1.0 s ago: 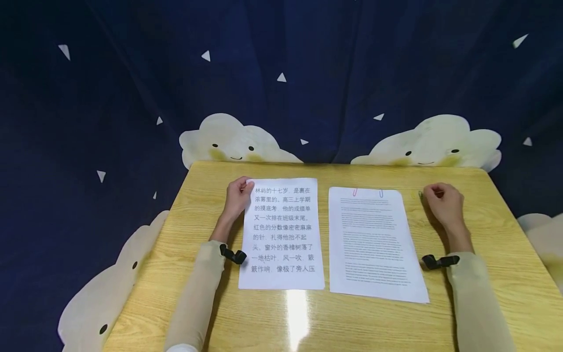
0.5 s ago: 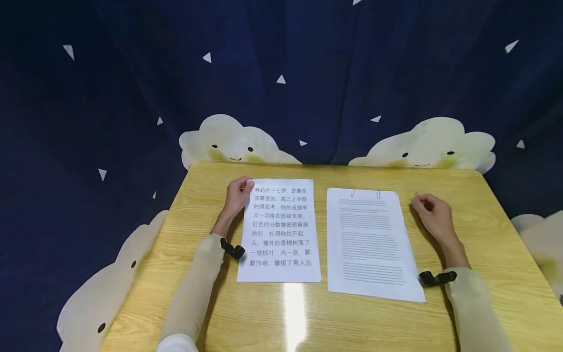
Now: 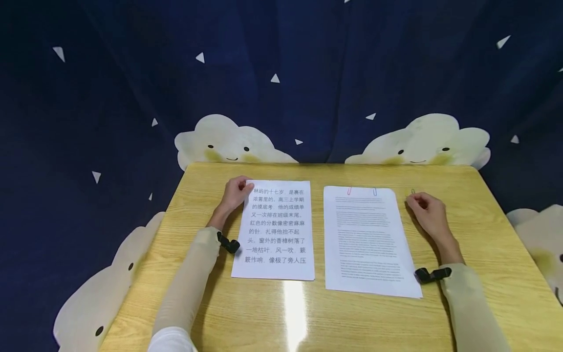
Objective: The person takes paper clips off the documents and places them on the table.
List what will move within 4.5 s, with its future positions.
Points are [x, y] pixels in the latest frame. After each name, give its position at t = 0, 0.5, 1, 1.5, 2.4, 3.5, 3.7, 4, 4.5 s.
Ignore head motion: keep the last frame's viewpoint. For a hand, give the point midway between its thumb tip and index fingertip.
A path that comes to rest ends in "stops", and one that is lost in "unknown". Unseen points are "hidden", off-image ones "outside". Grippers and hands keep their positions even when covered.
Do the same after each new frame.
blue paper clip: [375, 192] [375, 192] [375, 192] [375, 192] [375, 192] [381, 183] stops
left hand: [256, 184] [253, 180] [302, 190] [325, 186] [335, 190] [330, 185] [330, 185] stops
right hand: [410, 198] [410, 198] [410, 197] [409, 199] [406, 195] [390, 180] stops

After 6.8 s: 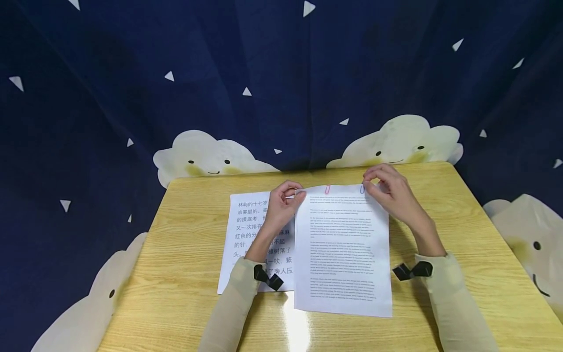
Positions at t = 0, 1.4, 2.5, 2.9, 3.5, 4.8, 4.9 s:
blue paper clip: [362, 189] [363, 185] [363, 184] [368, 180] [374, 180] [387, 183] [387, 183]
right hand: [366, 184] [368, 180] [369, 180] [373, 177] [379, 176] [392, 179] [392, 179]

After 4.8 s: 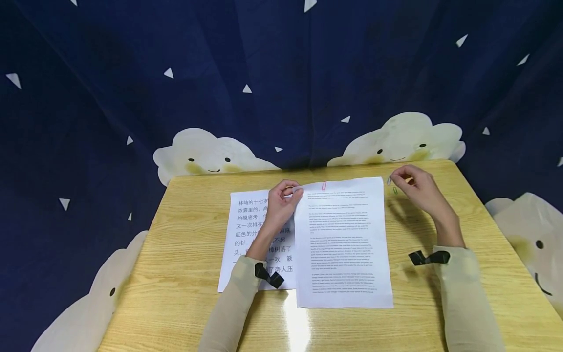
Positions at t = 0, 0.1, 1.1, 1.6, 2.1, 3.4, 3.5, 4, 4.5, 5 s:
blue paper clip: [389, 181] [389, 181] [392, 189] [391, 195] [391, 199] stops
right hand: [394, 177] [394, 177] [395, 183] [395, 191] [395, 196] [396, 197] [396, 196] [395, 183] [393, 177] [381, 174]

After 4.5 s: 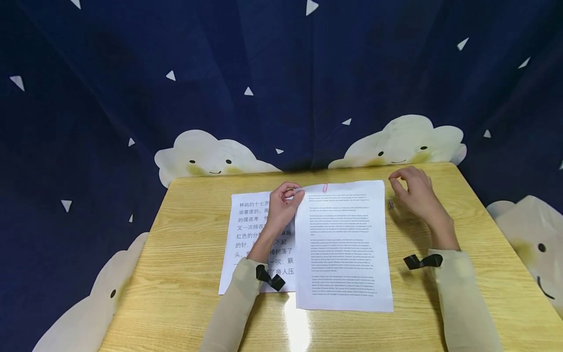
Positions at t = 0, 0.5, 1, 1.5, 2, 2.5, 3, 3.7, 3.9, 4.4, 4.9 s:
document with small printed text: [342, 244] [343, 245] [346, 247] [351, 251] [354, 255] [356, 257] stops
red paper clip: [325, 188] [327, 189] [330, 190] [333, 194] [337, 196] stops
left hand: [305, 190] [307, 191] [309, 192] [313, 194] [316, 197] stops
right hand: [394, 179] [383, 176] [372, 185] [359, 190] [350, 194] [345, 196] stops

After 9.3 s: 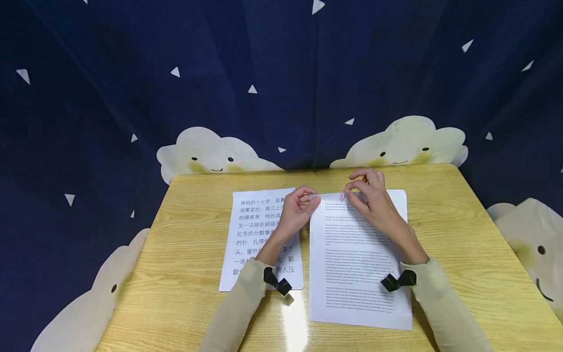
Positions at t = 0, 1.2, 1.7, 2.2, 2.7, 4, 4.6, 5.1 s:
document with small printed text: [360, 256] [360, 256] [359, 256] [359, 256] [359, 256] [355, 259] [352, 251] [350, 247]
red paper clip: [342, 197] [342, 197] [342, 196] [341, 195] [342, 195] [356, 183] [354, 187] [363, 186]
right hand: [347, 193] [347, 194] [347, 194] [347, 193] [347, 193] [361, 183] [360, 186] [368, 184]

